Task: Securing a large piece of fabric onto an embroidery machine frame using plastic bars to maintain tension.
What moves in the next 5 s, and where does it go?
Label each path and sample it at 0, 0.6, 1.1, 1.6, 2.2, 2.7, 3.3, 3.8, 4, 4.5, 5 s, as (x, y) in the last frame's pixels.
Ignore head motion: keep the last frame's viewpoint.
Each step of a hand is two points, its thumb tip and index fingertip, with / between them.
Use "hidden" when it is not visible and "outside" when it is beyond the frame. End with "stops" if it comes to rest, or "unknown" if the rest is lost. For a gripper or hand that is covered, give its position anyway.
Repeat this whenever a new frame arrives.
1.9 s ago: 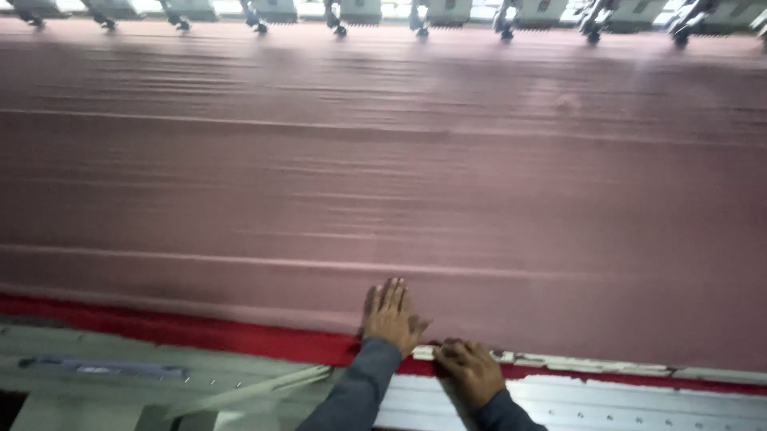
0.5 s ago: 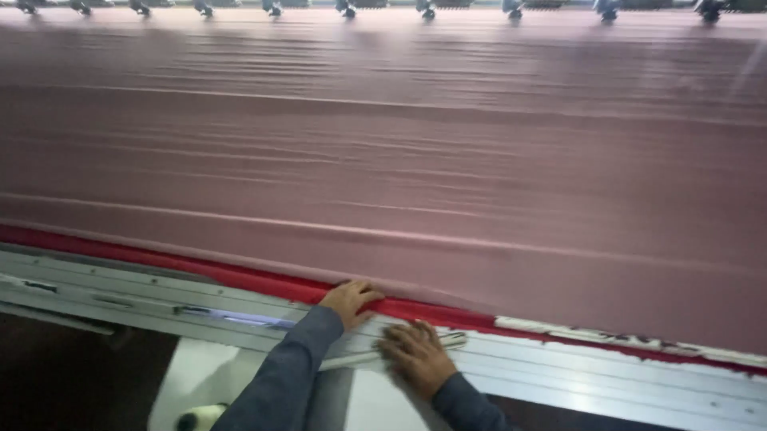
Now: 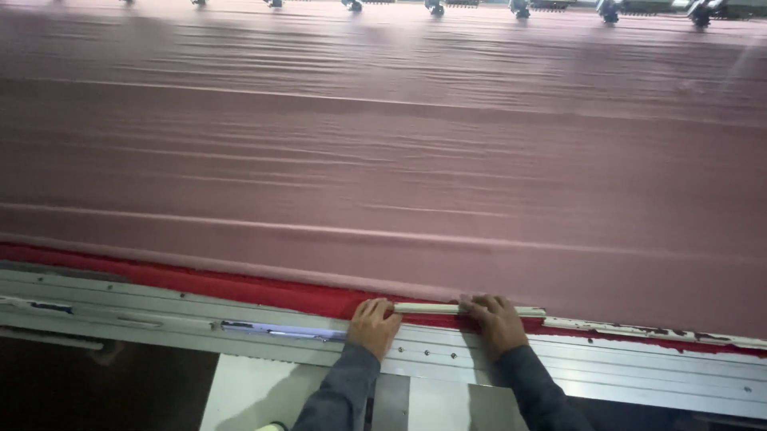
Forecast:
blue plastic bar: (285, 330) (285, 330) (285, 330) (285, 330) (306, 335) (332, 296) (326, 298) (329, 292) (340, 302) (380, 306) (380, 306)
grey-white plastic bar: (165, 321) (165, 321) (165, 321) (165, 321) (165, 321) (165, 321) (165, 321) (165, 321) (165, 321) (165, 321) (145, 320)
red cloth strip: (324, 302) (324, 302) (324, 302) (324, 302) (223, 290) (156, 283) (156, 283) (156, 283) (156, 283) (94, 275) outside
left hand: (396, 317)/(395, 319) (391, 327)/(391, 325) (451, 283)/(428, 248) (445, 285)/(430, 254) (267, 302)/(279, 285) (244, 301)/(250, 297) (301, 261)/(291, 235) (300, 262)/(281, 232) (301, 265)/(281, 233) (200, 306)/(213, 288) (124, 291)/(139, 267)
right hand: (478, 313)/(461, 302) (482, 316)/(457, 303) (479, 312)/(460, 298) (455, 261)/(450, 280) (280, 353)/(286, 320) (317, 302)/(307, 288) (322, 299)/(302, 288) (389, 228)/(362, 247) (366, 249)/(366, 274) (226, 280)/(244, 272) (90, 325)/(88, 307)

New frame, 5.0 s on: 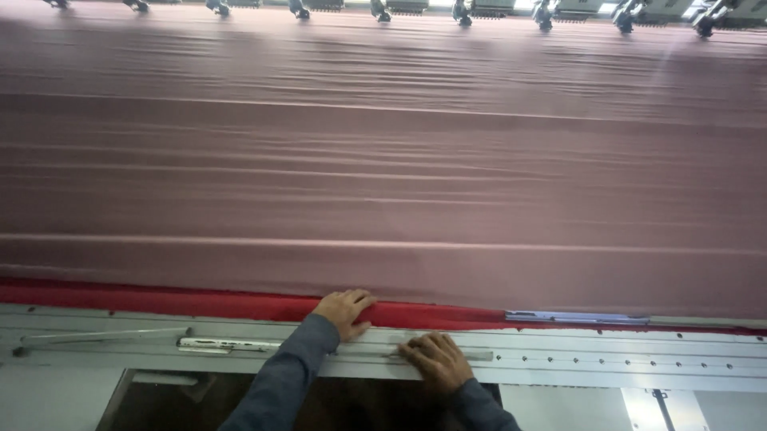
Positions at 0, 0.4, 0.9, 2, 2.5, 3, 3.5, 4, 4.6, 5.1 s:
grey-white plastic bar: (417, 353) (464, 301) (437, 310) (449, 318) stops
chipped white plastic bar: (246, 345) (246, 345) (246, 345) (246, 345) (289, 325) (284, 300) (302, 307) (316, 311) (312, 314) (331, 314)
white plastic bar: (105, 335) (105, 335) (105, 335) (105, 335) (105, 335) (105, 335) (105, 335) (105, 335) (105, 335) (125, 342)
red cloth strip: (336, 310) (301, 292) (301, 292) (245, 305) (150, 303) (107, 297) (107, 297) (107, 297) (107, 297) outside
left hand: (369, 324)/(377, 299) (368, 346)/(377, 324) (385, 300)/(372, 316) (338, 317)/(339, 300) (232, 324)/(238, 308) (207, 343)/(219, 323) (265, 289)/(259, 258) (279, 284)/(272, 253) (266, 276)/(276, 260) (103, 322)/(117, 305)
right hand: (404, 364)/(399, 346) (460, 313)/(444, 293) (435, 314)/(416, 303) (376, 292)/(381, 288) (272, 328)/(267, 322) (276, 302)/(256, 291) (295, 306)/(270, 297) (259, 279)/(254, 274) (302, 263)/(311, 277) (92, 344)/(85, 334)

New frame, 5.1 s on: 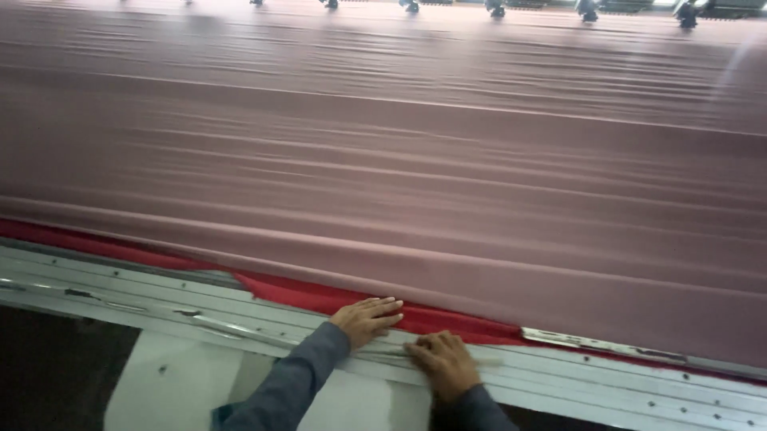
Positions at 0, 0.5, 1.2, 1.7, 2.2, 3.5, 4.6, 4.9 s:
white plastic bar: (425, 357) (443, 312) (459, 325) (453, 318) (450, 324) (443, 320) stops
white plastic bar: (249, 334) (249, 334) (249, 334) (249, 334) (249, 334) (325, 308) (333, 269) (333, 268)
red cloth strip: (360, 306) (303, 290) (303, 290) (303, 290) (303, 290) (160, 261) (133, 259) (113, 263)
left hand: (390, 331)/(403, 315) (373, 337)/(382, 327) (431, 280)/(420, 250) (426, 279)/(421, 252) (424, 282)/(418, 253) (260, 266)/(265, 266) (203, 272)/(204, 265) (189, 229)/(199, 234)
right hand: (414, 359)/(405, 347) (446, 315)/(424, 304) (460, 323)/(432, 307) (469, 273)/(458, 290) (493, 270)/(490, 267) (317, 315)/(314, 300) (321, 265)/(323, 256) (320, 264)/(321, 255)

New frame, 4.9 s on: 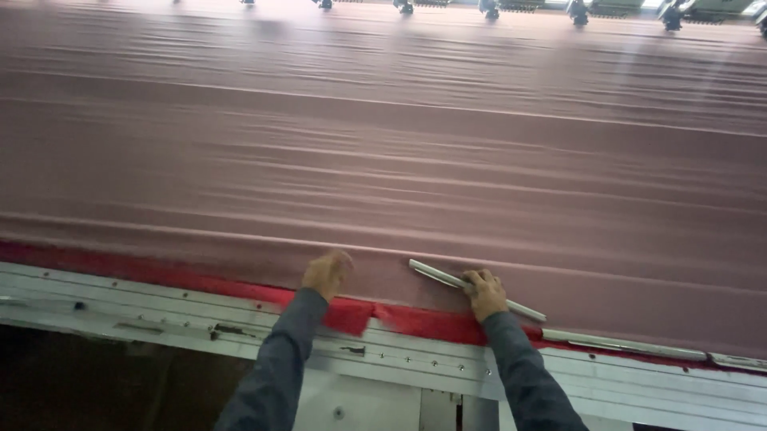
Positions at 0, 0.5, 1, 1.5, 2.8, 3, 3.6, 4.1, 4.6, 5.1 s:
white plastic bar: (477, 291) (471, 322) (471, 325) (485, 323) (462, 324) stops
worn off-white plastic bar: (288, 340) (288, 340) (288, 340) (288, 340) (360, 326) (345, 301) (317, 298) (321, 302) (331, 305) (323, 299)
red cloth strip: (318, 304) (248, 315) stops
left hand: (341, 257)/(343, 261) (377, 293)/(405, 284) (432, 290)/(424, 272) (441, 279)/(432, 261) (260, 327)/(280, 316) (259, 331)/(282, 326) (258, 304)/(272, 302) (310, 274)/(300, 240) stops
right hand: (464, 288)/(463, 278) (475, 326)/(453, 315) (487, 339)/(453, 315) (524, 314)/(518, 283) (349, 330)/(349, 322) (330, 299)/(335, 295) (319, 306)/(302, 291) (316, 300)/(302, 294) (325, 241)/(319, 262) (330, 235)/(324, 267)

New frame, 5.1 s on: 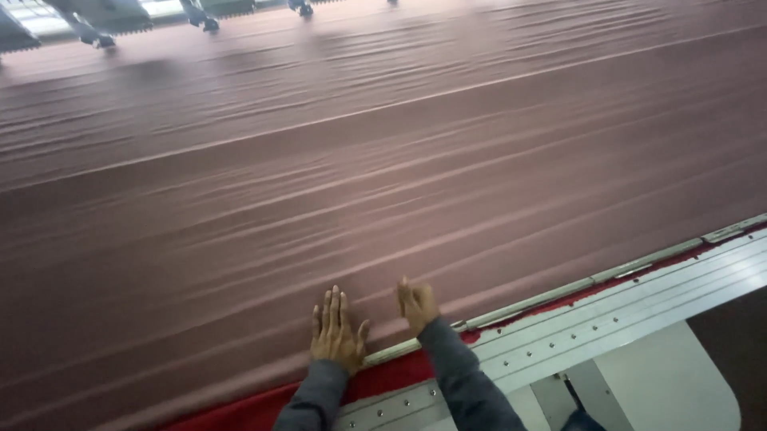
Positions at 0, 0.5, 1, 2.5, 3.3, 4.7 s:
worn off-white plastic bar: (407, 346) (406, 346) (406, 343) (431, 336) stops
white plastic bar: hidden hidden hidden (238, 402) (280, 394) (275, 392)
left hand: (367, 323)/(342, 294) (368, 324)/(346, 296) (317, 383)/(332, 366) outside (206, 378)/(175, 349) outside
right hand: (403, 281)/(404, 315) (407, 292)/(409, 319) (369, 323)/(381, 299) (220, 421)/(193, 415) (243, 404)/(233, 404) outside

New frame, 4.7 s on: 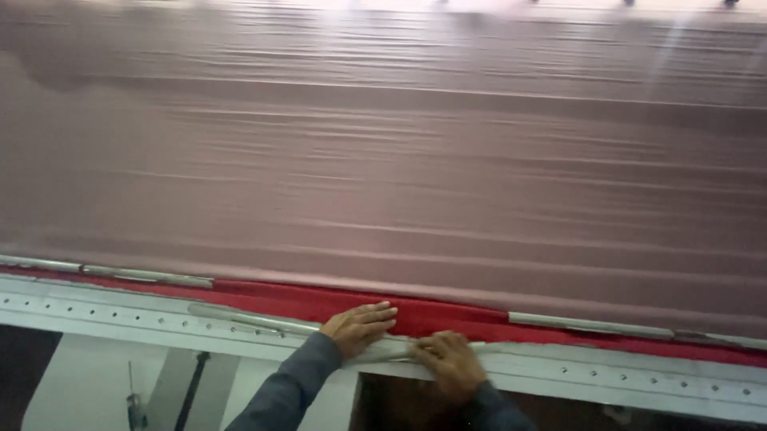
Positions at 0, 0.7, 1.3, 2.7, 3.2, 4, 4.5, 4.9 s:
white plastic bar: (422, 351) (418, 301) (440, 299) (422, 302) stops
grey-white plastic bar: (258, 320) (258, 320) (258, 320) (277, 327) (346, 298) (309, 293) (315, 291) (316, 301)
red cloth strip: (354, 308) (354, 308) (354, 308) (276, 293) (233, 292) (255, 298) stops
left hand: (384, 331)/(395, 321) (384, 271)/(388, 258) (421, 273)/(398, 237) (278, 310)/(283, 283) (240, 306)/(245, 301) (278, 252)/(266, 224) stops
right hand: (422, 358)/(412, 348) (420, 315)/(398, 292) (433, 309)/(420, 299) (258, 335)/(270, 306) (327, 298)/(312, 292) (294, 300)/(275, 278) (286, 240)/(282, 229) (325, 240)/(316, 265)

